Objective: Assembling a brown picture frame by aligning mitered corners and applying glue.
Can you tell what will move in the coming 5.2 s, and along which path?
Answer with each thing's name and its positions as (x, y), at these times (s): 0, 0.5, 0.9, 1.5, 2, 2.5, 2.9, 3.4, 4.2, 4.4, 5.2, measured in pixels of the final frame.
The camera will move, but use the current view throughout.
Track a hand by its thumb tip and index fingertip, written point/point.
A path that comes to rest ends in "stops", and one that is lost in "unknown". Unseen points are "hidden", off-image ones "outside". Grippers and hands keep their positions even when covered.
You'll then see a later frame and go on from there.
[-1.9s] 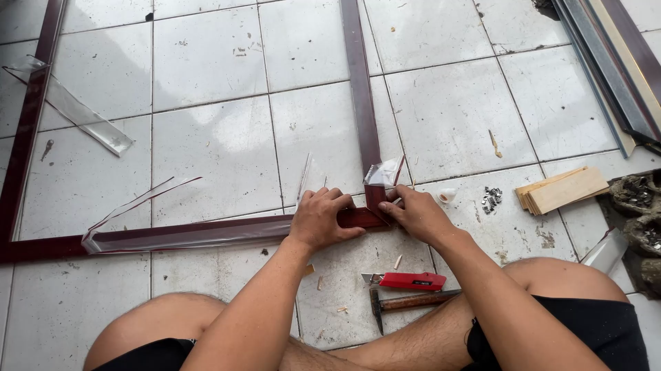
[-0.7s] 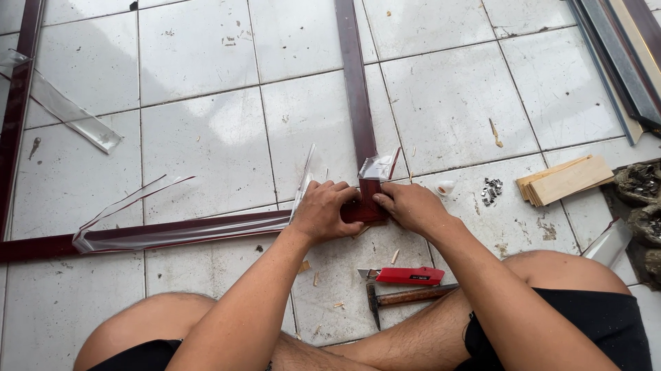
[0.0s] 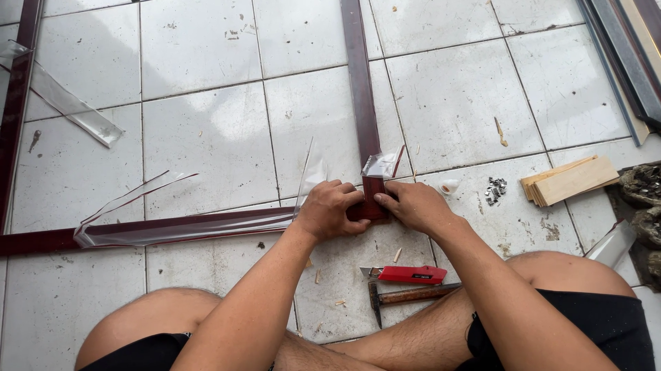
left hand: (366, 220)/(358, 202) (370, 223)/(381, 175) (369, 222)/(387, 183) stops
right hand: (378, 197)/(392, 208) (380, 202)/(391, 207) (399, 212)/(394, 196) (403, 209)/(403, 209) (375, 197)/(395, 210) (386, 198)/(392, 224) (380, 201)/(391, 225) (378, 207)/(394, 224) (376, 200)/(390, 225) (374, 203)/(390, 227) (387, 210)/(389, 228)

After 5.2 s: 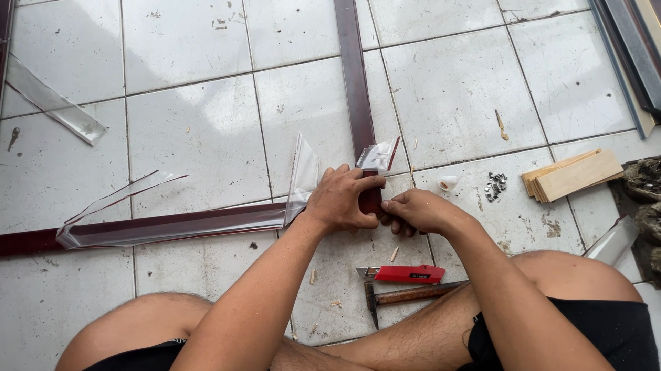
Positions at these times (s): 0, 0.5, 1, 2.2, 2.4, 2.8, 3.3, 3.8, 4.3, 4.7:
right hand: (387, 208)/(389, 226) (380, 210)/(389, 227) (385, 217)/(388, 225) (388, 209)/(387, 226) (387, 209)/(387, 227) (377, 201)/(391, 228) (376, 202)/(392, 230) (382, 200)/(391, 230) (383, 205)/(389, 231) (405, 217)/(398, 231)

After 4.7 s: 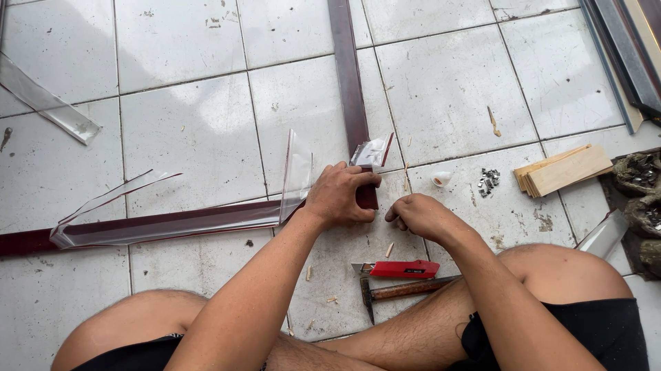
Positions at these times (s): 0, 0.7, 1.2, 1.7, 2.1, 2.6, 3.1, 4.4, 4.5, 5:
small white glue bottle: (441, 179) (421, 198) (398, 227) (392, 225) (392, 225) (392, 224) (393, 224) (435, 171) stops
right hand: (400, 212)/(393, 226) (404, 206)/(409, 191) (390, 240)/(404, 233) (384, 239)/(401, 236) (385, 237)/(401, 237) (387, 236)/(402, 237) (387, 237)/(401, 236) (388, 209)/(388, 200) (399, 205)/(391, 199) (395, 228)/(391, 201)

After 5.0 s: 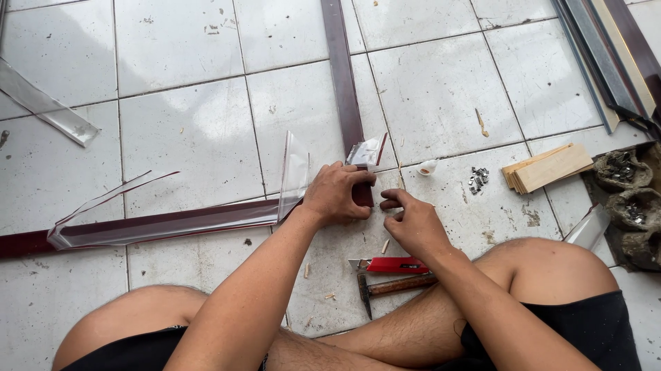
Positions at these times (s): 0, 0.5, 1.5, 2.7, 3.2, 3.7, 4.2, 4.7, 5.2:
left hand: (369, 211)/(376, 181) (367, 212)/(376, 182) (371, 208)/(372, 182) (285, 173)/(285, 151) (332, 212)/(330, 194) (333, 213)/(333, 194) (324, 159)/(322, 185) (333, 220)/(337, 198) (333, 220)/(337, 197)
right hand: (390, 223)/(385, 198) (392, 207)/(398, 227) (404, 208)/(393, 202) (378, 163)/(383, 182) (362, 165)/(380, 185) (364, 168)/(378, 183) (363, 170)/(381, 191) (360, 169)/(375, 184) (362, 173)/(376, 187)

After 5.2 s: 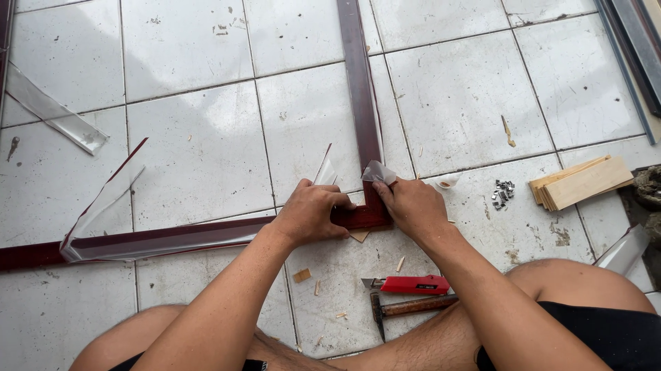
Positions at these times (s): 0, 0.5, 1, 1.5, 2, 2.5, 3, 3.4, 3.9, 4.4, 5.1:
small white glue bottle: (447, 181) (449, 185) (453, 166) (426, 173) (435, 174) (443, 174) (443, 174) (443, 174) (443, 174) (443, 174) (444, 163)
thin wooden shim: (358, 235) (358, 235) (358, 235) (358, 235) (358, 235) (358, 235) (361, 235) (384, 223) stops
left hand: (346, 236)/(350, 210) (343, 243)/(350, 201) (340, 242)/(345, 202) (335, 235)/(338, 202) (336, 235)/(340, 201) (334, 234)/(338, 198) (334, 231)/(342, 201) (335, 230)/(342, 201) (348, 228)/(342, 206) (351, 228)/(345, 209) (355, 232)/(344, 204)
right hand: (377, 185)/(392, 199) (438, 194)/(477, 168) (438, 162)/(443, 152) (412, 179)/(413, 168) (422, 173)/(427, 168) (433, 198)/(470, 185) (362, 243)/(384, 191) (377, 248)/(401, 198) (385, 187)/(389, 186) (386, 192)/(387, 191) (429, 160)/(435, 153)

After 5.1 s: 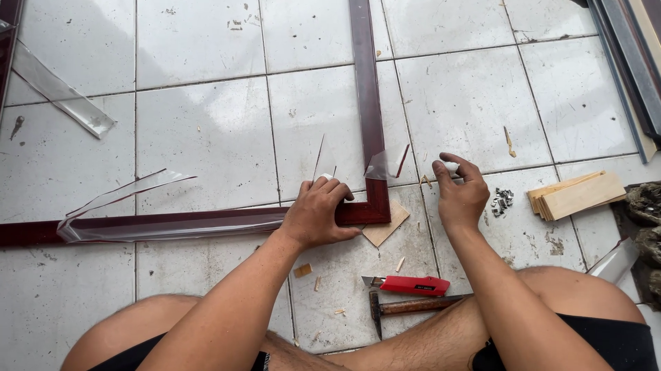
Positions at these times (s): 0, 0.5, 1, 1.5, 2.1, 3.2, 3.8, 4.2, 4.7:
small white glue bottle: (449, 168) (361, 163) (358, 184) hidden hidden (366, 122) (449, 150) stops
right hand: (435, 165)/(441, 158) (366, 156)/(352, 156) (357, 162)/(354, 177) (361, 172)/(355, 190) (360, 173)/(356, 190) (366, 130)/(363, 117) (439, 159)/(455, 140) (411, 201)/(392, 192) (408, 199)/(392, 194)

